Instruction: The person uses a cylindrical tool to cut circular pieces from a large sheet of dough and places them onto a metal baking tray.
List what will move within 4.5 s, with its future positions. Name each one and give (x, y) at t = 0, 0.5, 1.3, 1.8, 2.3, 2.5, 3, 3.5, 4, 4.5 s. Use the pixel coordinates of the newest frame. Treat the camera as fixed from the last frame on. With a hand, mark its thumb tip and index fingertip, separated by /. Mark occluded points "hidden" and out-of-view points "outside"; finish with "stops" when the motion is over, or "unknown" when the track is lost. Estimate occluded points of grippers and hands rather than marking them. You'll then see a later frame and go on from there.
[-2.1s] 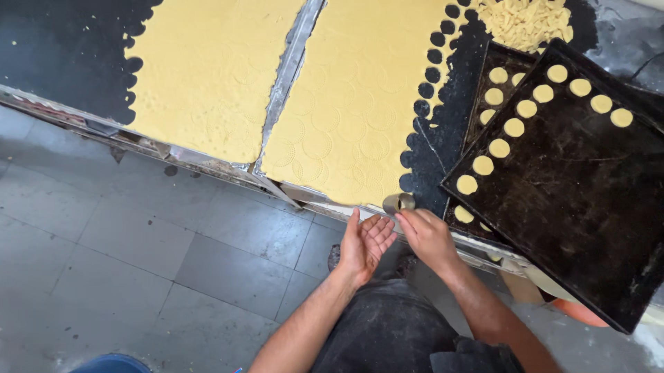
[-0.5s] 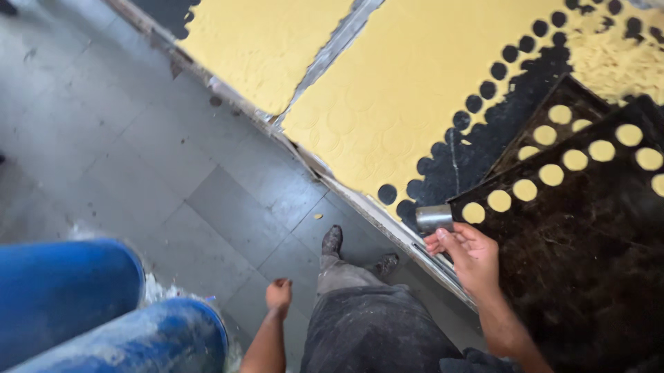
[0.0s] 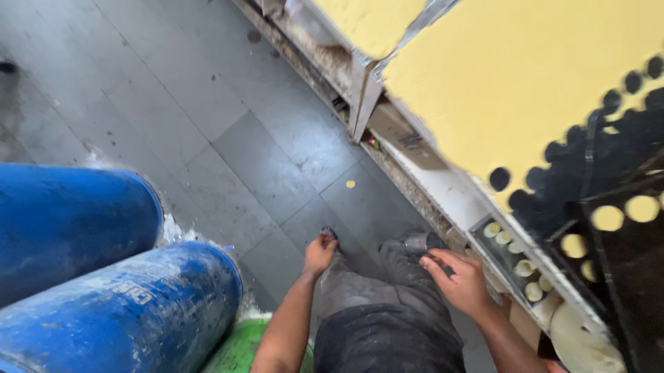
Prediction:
metal cylindrical cutter: (420, 245) (407, 223) (383, 171) (387, 160) (393, 200) (398, 224) (493, 314) outside (661, 301) (643, 277)
round dough piece: (351, 184) (351, 184) (363, 192) (356, 166) (330, 192) (342, 245) (423, 295) outside (644, 317) (644, 317)
left hand: (336, 240)/(331, 237) (354, 239)/(348, 232) (367, 200)/(364, 193) (360, 171)/(357, 165) (320, 196)/(332, 177) (336, 254)/(343, 225) (418, 299)/(426, 277) (663, 343)/outside (512, 240)/(510, 221) (490, 220)/(487, 203)
right hand: (427, 260)/(431, 250) (412, 233)/(417, 226) (386, 180)/(386, 175) (391, 167)/(392, 164) (403, 216)/(400, 210) (411, 241)/(409, 231) (492, 341)/(492, 328) outside (612, 324)/(653, 308) (600, 302)/(644, 290)

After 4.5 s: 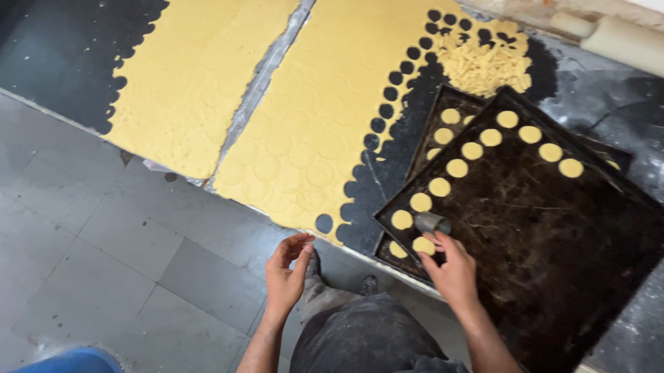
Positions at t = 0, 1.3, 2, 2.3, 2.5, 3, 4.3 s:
metal cylindrical cutter: (432, 223) (379, 219) (490, 281) (421, 235) (346, 214) (337, 186) (395, 222)
round dough piece: hidden (369, 223) (442, 267) stops
left hand: (309, 247)/(306, 236) (321, 212)/(325, 202) (394, 228)/(397, 221) (321, 196)/(325, 192) (290, 189)/(295, 188) (286, 187)/(289, 181) (323, 195)/(324, 193)
right hand: (420, 252)/(436, 231) (396, 218)/(388, 225) (483, 289)/(494, 288) (419, 251)/(421, 246) (347, 229)/(351, 222) (333, 193)/(334, 195) (390, 236)/(404, 231)

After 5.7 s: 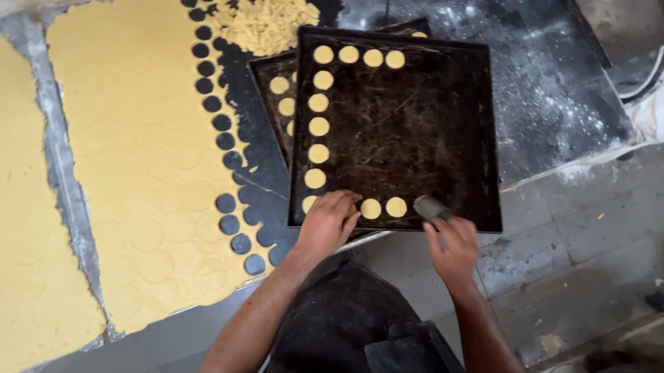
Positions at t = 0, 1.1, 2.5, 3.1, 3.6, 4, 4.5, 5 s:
metal cylindrical cutter: (432, 209) (217, 200) (460, 214) (433, 184) (444, 169) (258, 180) (193, 163) (293, 164)
round dough piece: hidden (208, 207) (440, 207) (438, 203) (438, 212) stops
round dough piece: hidden hidden hidden hidden hidden hidden (192, 170) (284, 171)
left hand: (357, 213)/(357, 196) (185, 253)/(177, 245) (390, 213)/(388, 193) (423, 214)/(426, 165) (420, 208)/(420, 161) (238, 222)/(207, 206) (163, 249)/(150, 238) (213, 220)/(206, 208)
right hand: (427, 227)/(436, 222) (225, 215)/(225, 208) (456, 224)/(463, 217) (431, 209)/(441, 187) (441, 187)/(441, 176) (269, 192)/(271, 183) (194, 174)/(200, 173) (311, 157)/(305, 168)

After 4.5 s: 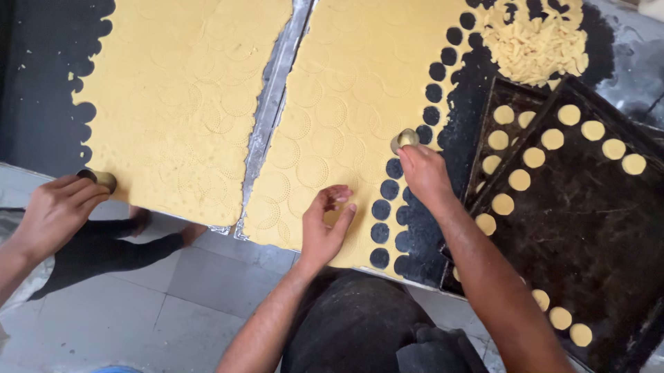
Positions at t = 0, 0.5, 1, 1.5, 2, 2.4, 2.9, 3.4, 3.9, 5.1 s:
metal cylindrical cutter: (405, 141) (493, 200) outside outside (527, 222) (416, 132) (434, 131) (527, 246) (497, 189) (548, 192)
round dough piece: (399, 146) (477, 199) outside (611, 347) stops
round dough piece: hidden hidden hidden hidden hidden (408, 135) (420, 138) (514, 237) hidden (503, 234)
left hand: (351, 206)/(343, 188) (415, 214)/(411, 198) (593, 314)/(603, 299) (602, 310)/(609, 294) (482, 222)/(478, 201) (379, 174)/(357, 134) (382, 174)/(371, 142) (483, 220)/(483, 202) (435, 227)/(427, 210) (448, 225)/(446, 209)
right hand: (400, 151)/(403, 152) (517, 206)/(505, 213) outside (658, 356)/outside (529, 241)/(530, 235) (415, 144)/(416, 142) (450, 127)/(439, 131) (518, 262)/(532, 260) (493, 207)/(505, 201) (553, 208)/(544, 200)

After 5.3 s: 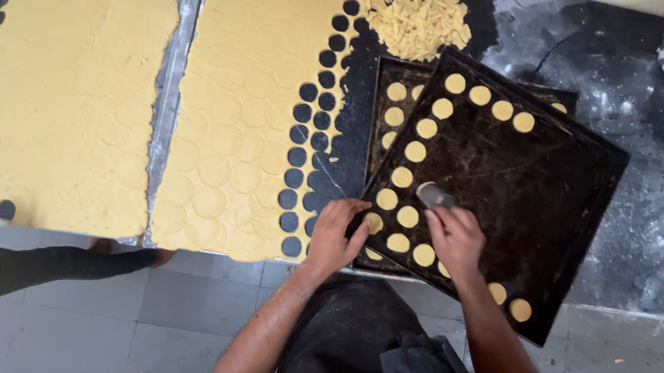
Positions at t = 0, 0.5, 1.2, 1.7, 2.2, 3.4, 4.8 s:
metal cylindrical cutter: (436, 197) (390, 142) (309, 76) (441, 155) (450, 157) (370, 80) (307, 30)
round dough piece: (425, 191) hidden hidden (404, 188) stops
round dough piece: hidden hidden (308, 90) (426, 157) (415, 160) stops
round dough piece: hidden hidden hidden hidden hidden (357, 84) (429, 130)
left hand: (367, 221)/(365, 204) (346, 215)/(335, 190) (281, 178)/(274, 157) (323, 192)/(316, 173) (336, 203)/(328, 185) (297, 185)/(292, 167) (276, 175)/(272, 159)
right hand: (432, 214)/(440, 209) (389, 158)/(394, 154) (314, 71)/(313, 80) (443, 169)/(439, 165) (438, 172)/(447, 167) (387, 75)/(382, 86) (301, 34)/(309, 39)

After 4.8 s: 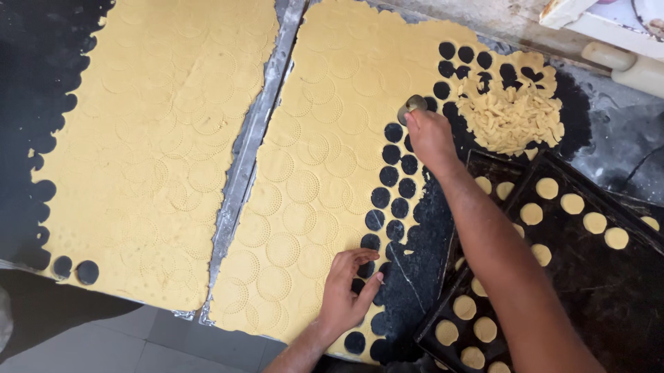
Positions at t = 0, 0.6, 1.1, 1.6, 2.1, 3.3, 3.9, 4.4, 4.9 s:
metal cylindrical cutter: (412, 109) (614, 219) (583, 226) (427, 95) (433, 86) (493, 127) (423, 57) (605, 155) (633, 239)
round dough piece: (407, 115) (588, 212) (567, 211) (563, 202) stops
round dough piece: hidden hidden hidden (419, 101) (419, 91) (588, 215) stops
round dough piece: hidden hidden hidden hidden hidden hidden (413, 66) (578, 153) (614, 221)
left hand: (380, 275)/(376, 255) (428, 300)/(424, 282) (436, 303)/(432, 286) (384, 256)/(381, 239) (366, 248)/(363, 232) (415, 254)/(409, 234) (399, 204)/(398, 183) (477, 221)/(480, 201) (559, 200)/(572, 184)
right hand: (406, 113)/(411, 117) (630, 236)/(620, 236) (568, 233)/(579, 230) (426, 105)/(428, 106) (447, 83)/(437, 86) (487, 144)/(492, 139) (426, 57)/(428, 67) (620, 167)/(603, 167) (622, 245)/(635, 245)

